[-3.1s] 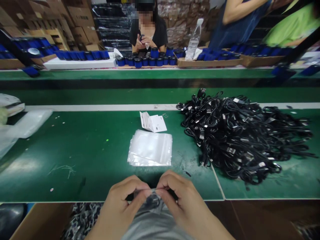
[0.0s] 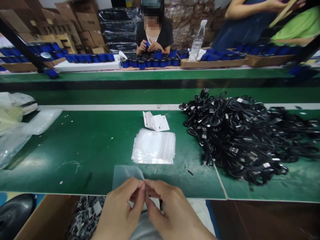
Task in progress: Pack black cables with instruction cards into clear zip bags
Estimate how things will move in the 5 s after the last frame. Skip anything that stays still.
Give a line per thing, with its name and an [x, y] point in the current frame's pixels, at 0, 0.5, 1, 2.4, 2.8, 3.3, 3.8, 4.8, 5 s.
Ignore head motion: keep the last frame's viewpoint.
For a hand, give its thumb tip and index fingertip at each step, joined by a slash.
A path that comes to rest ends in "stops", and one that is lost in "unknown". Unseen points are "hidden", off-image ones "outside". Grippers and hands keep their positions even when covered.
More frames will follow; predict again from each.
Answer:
clear zip bag: [129, 179] [135, 175] [134, 175] [132, 176] [138, 177] [139, 173] [138, 175] [135, 187] [137, 174]
printed instruction card: hidden hidden [157, 121] [150, 176] [155, 178] [161, 194] [160, 190] [131, 186] [133, 172]
left hand: [143, 186]/[144, 199] [142, 185]/[141, 197] [142, 184]/[141, 195] [149, 187]/[151, 195] [144, 190]/[145, 202] [146, 185]/[147, 197] [151, 189]/[152, 197] [151, 203]/[153, 211] [149, 191]/[149, 201]
right hand: [150, 195]/[141, 191] [155, 149]/[158, 153] [153, 114]/[154, 117] [156, 189]/[146, 184] [160, 180]/[155, 186] [176, 206]/[169, 208] [167, 191]/[163, 199] [149, 185]/[146, 183] [167, 175]/[168, 170]

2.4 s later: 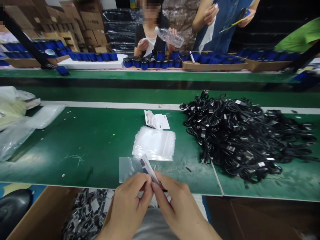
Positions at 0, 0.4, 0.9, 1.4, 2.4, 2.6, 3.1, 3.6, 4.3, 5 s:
clear zip bag: [133, 171] [139, 171] [139, 167] [138, 170] [136, 181] [137, 169] [138, 162] [140, 168] [147, 186] [152, 191]
printed instruction card: [150, 171] [155, 173] [160, 188] [159, 184] [132, 180] [134, 167] [135, 160] [137, 164] [144, 187] [152, 194]
coiled black cable: hidden hidden hidden hidden hidden hidden [173, 168] [155, 179] [145, 186] [151, 191]
left hand: [149, 180]/[150, 188] [144, 184]/[145, 195] [146, 179]/[147, 191] [151, 183]/[152, 190] [150, 195]/[153, 203] [149, 185]/[148, 194] [148, 176]/[150, 179] [146, 184]/[151, 185] [152, 191]/[150, 181] [145, 177]/[146, 187]
right hand: [156, 183]/[146, 178] [160, 175]/[155, 180] [175, 198]/[168, 200] [166, 185]/[162, 193] [149, 180]/[146, 177] [167, 171]/[168, 166] [179, 175]/[179, 172] [165, 185]/[158, 181] [158, 187]/[153, 178] [163, 181]/[162, 190]

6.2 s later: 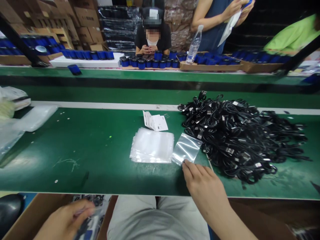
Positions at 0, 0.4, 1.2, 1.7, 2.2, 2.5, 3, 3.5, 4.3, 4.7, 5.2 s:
clear zip bag: [186, 149] [187, 166] [167, 182] [171, 180] [120, 182] [122, 175] [127, 175] [126, 177] [128, 170] [137, 169] [141, 175]
printed instruction card: hidden hidden hidden hidden hidden hidden [154, 121] [161, 129] [141, 203] [165, 194] [166, 194]
left hand: [100, 204]/[100, 212] [117, 217]/[119, 219] [152, 193]/[160, 190] [155, 194]/[157, 192] unknown
right hand: [191, 171]/[182, 164] [189, 177]/[188, 183] [158, 189]/[155, 205] [159, 194]/[158, 209] [137, 201]/[122, 211] [146, 186]/[144, 195] [145, 111]/[153, 112] [163, 129]/[165, 135] [135, 221]/[137, 208] [166, 199]/[165, 211] [167, 202]/[166, 213]

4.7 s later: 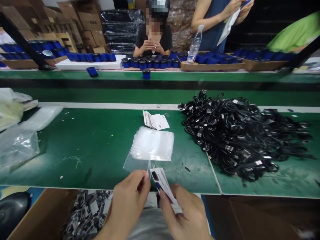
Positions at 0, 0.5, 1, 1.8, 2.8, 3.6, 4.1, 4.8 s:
clear zip bag: [138, 165] [140, 170] [146, 169] [142, 182] [141, 174] [139, 174] [138, 174] [136, 174]
printed instruction card: [165, 189] [165, 190] [167, 187] [138, 181] [137, 172] [135, 173] [135, 172] [133, 173]
coiled black cable: hidden hidden hidden hidden hidden [171, 117] [172, 120] [156, 189]
left hand: [147, 176]/[147, 182] [155, 186]/[156, 193] [149, 188]/[151, 197] [155, 194]/[159, 203] [150, 181]/[152, 190] [149, 181]/[151, 189] [148, 181]/[150, 190] [147, 186]/[150, 190]
right hand: [166, 193]/[164, 205] [166, 197]/[166, 207] [169, 196]/[153, 178] [156, 180]/[156, 181] [210, 118]/[202, 120] [194, 138]/[190, 137] [167, 112]/[168, 109] [158, 189]/[152, 198]

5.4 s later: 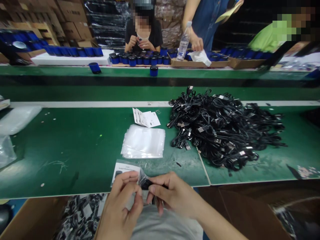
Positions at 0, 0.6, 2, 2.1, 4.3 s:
clear zip bag: [129, 176] [131, 181] [146, 190] [146, 190] hidden
printed instruction card: [125, 173] [124, 176] [146, 193] [146, 193] hidden
coiled black cable: [146, 183] [146, 189] [145, 190] [146, 190] hidden
left hand: [135, 191]/[142, 197] [137, 196]/[142, 202] [136, 177]/[138, 186] [136, 177]/[138, 187] [141, 157]/[146, 148]
right hand: [147, 188]/[146, 203] [152, 192]/[140, 191] [158, 180]/[159, 191] [159, 179]/[159, 190] [157, 170]/[145, 160]

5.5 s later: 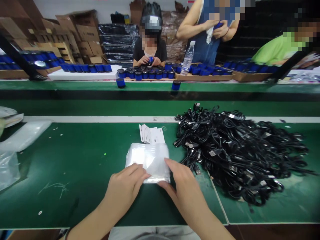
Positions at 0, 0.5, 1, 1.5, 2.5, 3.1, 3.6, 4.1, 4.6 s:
clear zip bag: [150, 165] [150, 200] [143, 200] [143, 200] [127, 203] [130, 201] [130, 202] [128, 189] [131, 187]
printed instruction card: hidden hidden hidden hidden hidden [150, 133] [156, 131] [143, 234] [144, 234]
left hand: [147, 172]/[145, 176] [137, 209]/[147, 206] [147, 225]/[154, 220] [146, 221]/[152, 225] [133, 215]/[132, 232] [131, 215]/[129, 230] [131, 206]/[129, 224] [126, 196]/[127, 209] [127, 204]/[129, 212]
right hand: [165, 174]/[163, 159] [164, 189]/[161, 202] [143, 209]/[151, 221] [146, 212]/[148, 227] [151, 212]/[151, 222] [137, 124]/[149, 123] [156, 129]/[155, 134] [143, 228]/[146, 206] outside/[145, 231]

